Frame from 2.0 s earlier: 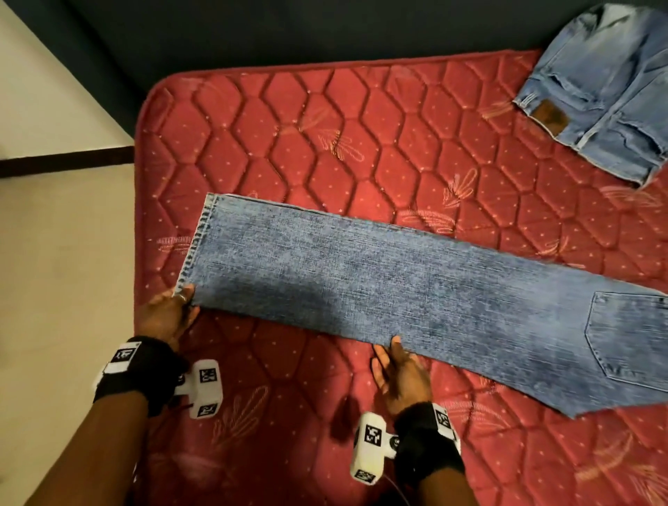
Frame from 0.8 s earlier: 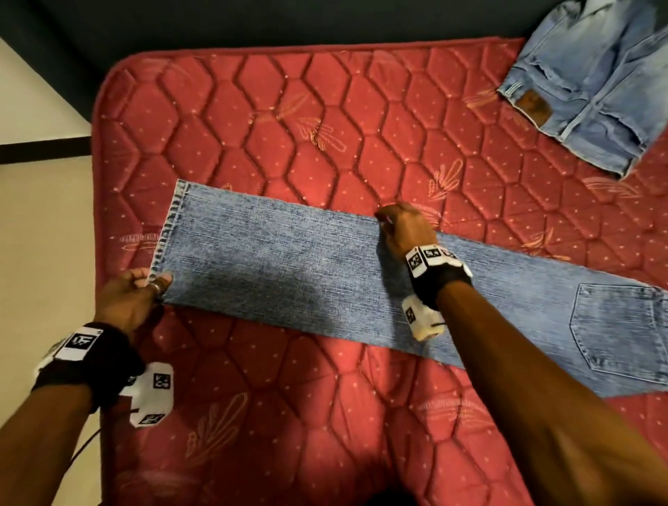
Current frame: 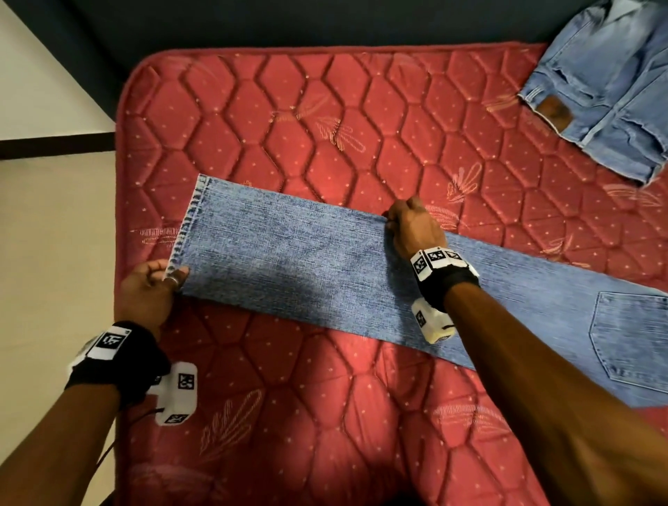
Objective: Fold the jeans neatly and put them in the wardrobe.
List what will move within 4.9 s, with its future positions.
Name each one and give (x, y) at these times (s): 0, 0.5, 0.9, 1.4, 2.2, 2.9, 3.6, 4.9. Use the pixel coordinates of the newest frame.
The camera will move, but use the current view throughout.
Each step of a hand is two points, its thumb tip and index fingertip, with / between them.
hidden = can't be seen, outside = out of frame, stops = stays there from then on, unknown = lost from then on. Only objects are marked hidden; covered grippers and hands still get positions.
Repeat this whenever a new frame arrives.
textured blue jeans: (395, 284) (425, 291) (425, 295) (447, 348) (487, 327) (393, 345) (385, 334) (443, 333)
left hand: (184, 267)/(177, 266) (205, 263)/(191, 251) (210, 250)/(200, 235) (325, 245)/(339, 212) (344, 293)/(333, 235) (188, 340)/(191, 276) (197, 268)/(195, 230) (362, 378)/(367, 313)
right hand: (397, 221)/(395, 214) (324, 274)/(352, 246) (323, 271)/(352, 242) (404, 276)/(387, 265) (405, 302)/(412, 280) (274, 337)/(284, 303) (249, 320)/(267, 284) (417, 338)/(427, 328)

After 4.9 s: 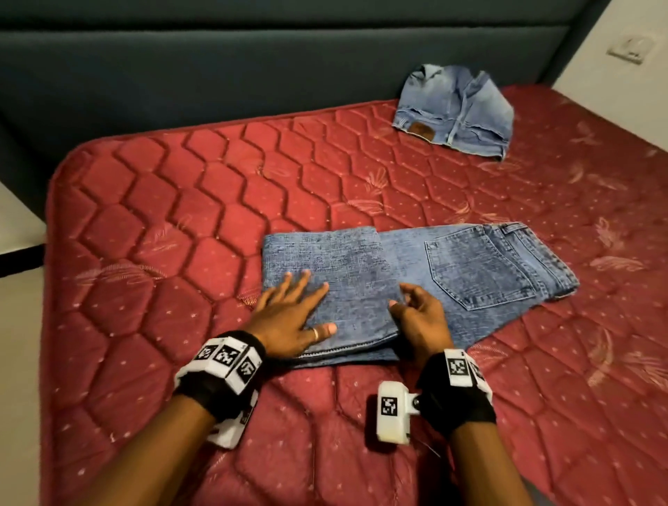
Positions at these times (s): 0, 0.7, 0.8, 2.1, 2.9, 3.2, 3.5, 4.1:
textured blue jeans: (402, 276) (404, 272) (401, 272) (415, 237) (412, 257) (392, 266) (292, 319) (286, 328)
left hand: (340, 332)/(329, 287) (306, 303)/(302, 262) (300, 306)/(301, 261) (429, 259)/(423, 203) (360, 239)/(343, 245) (334, 259)/(328, 263) (244, 403)/(246, 407) (222, 394)/(210, 419)
right hand: (385, 300)/(391, 290) (366, 306)/(377, 286) (360, 312)/(373, 283) (476, 212)/(478, 196) (453, 277)/(459, 301) (422, 321)/(431, 320) (377, 342)/(376, 334) (400, 351)/(404, 373)

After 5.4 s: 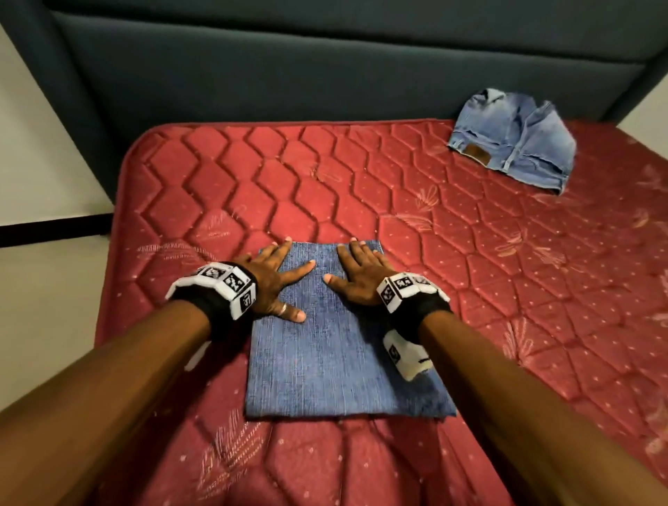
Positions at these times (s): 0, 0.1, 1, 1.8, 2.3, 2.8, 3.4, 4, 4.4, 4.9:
left hand: (302, 320)/(312, 263) (302, 316)/(306, 261) (288, 344)/(300, 297) unknown
right hand: (326, 277)/(341, 246) (332, 278)/(351, 245) (384, 311)/(394, 303) unknown

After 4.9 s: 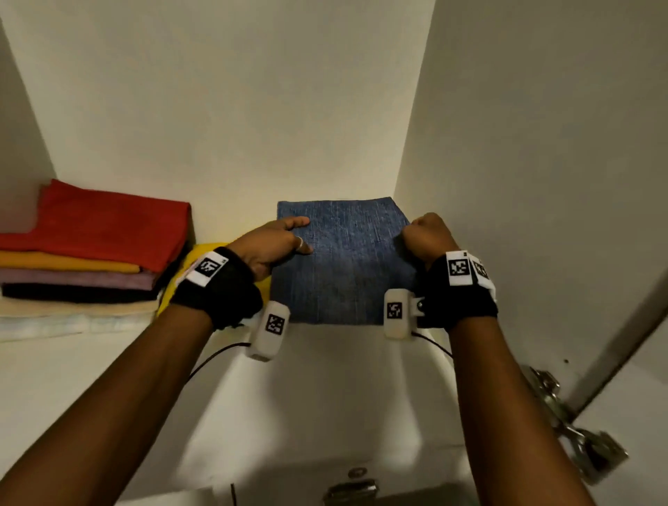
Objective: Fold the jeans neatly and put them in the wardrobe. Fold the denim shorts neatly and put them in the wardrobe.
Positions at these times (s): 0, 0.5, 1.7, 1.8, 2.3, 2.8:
textured blue jeans: (342, 261) (345, 263) (337, 281) (337, 281) hidden hidden
left hand: (310, 250)/(311, 222) (319, 258)/(316, 239) unknown
right hand: (400, 238)/(404, 242) (382, 236)/(391, 239) unknown

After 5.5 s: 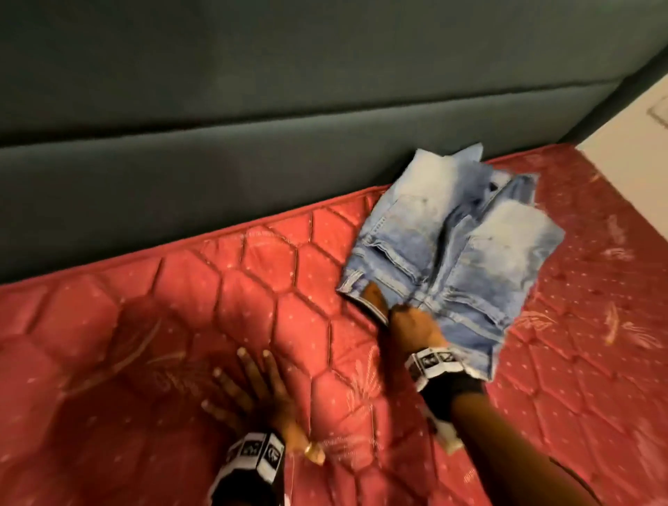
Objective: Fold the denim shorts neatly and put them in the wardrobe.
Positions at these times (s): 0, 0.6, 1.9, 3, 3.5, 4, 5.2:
faded light blue jeans with leather patch: hidden outside hidden hidden outside (339, 490) outside

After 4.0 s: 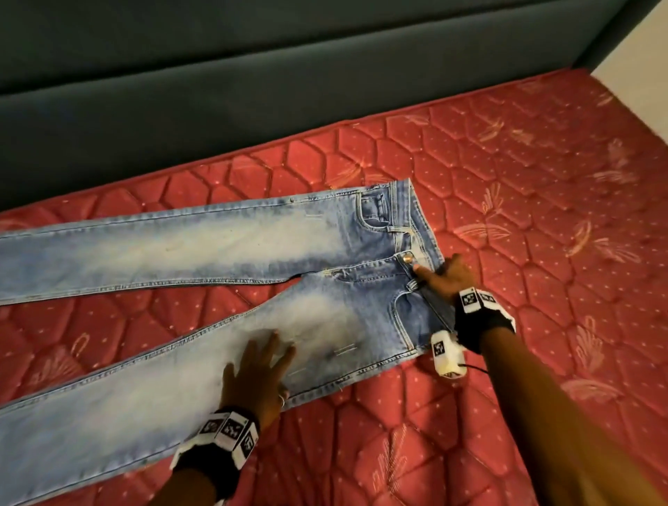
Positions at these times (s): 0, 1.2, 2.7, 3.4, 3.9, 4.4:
faded light blue jeans with leather patch: (261, 303) (314, 315) (287, 244) (291, 235) (269, 301) (308, 341)
left hand: (287, 388)/(295, 340) (348, 442)/(362, 400) outside/(18, 246) (139, 237)/(134, 243) (119, 344)/(98, 347) (59, 421)/(56, 417)
right hand: (408, 262)/(447, 268) (519, 315)/(546, 333) (491, 181)/(493, 179) (399, 256)/(393, 270) (408, 297)/(410, 310) (292, 408)/(287, 408)

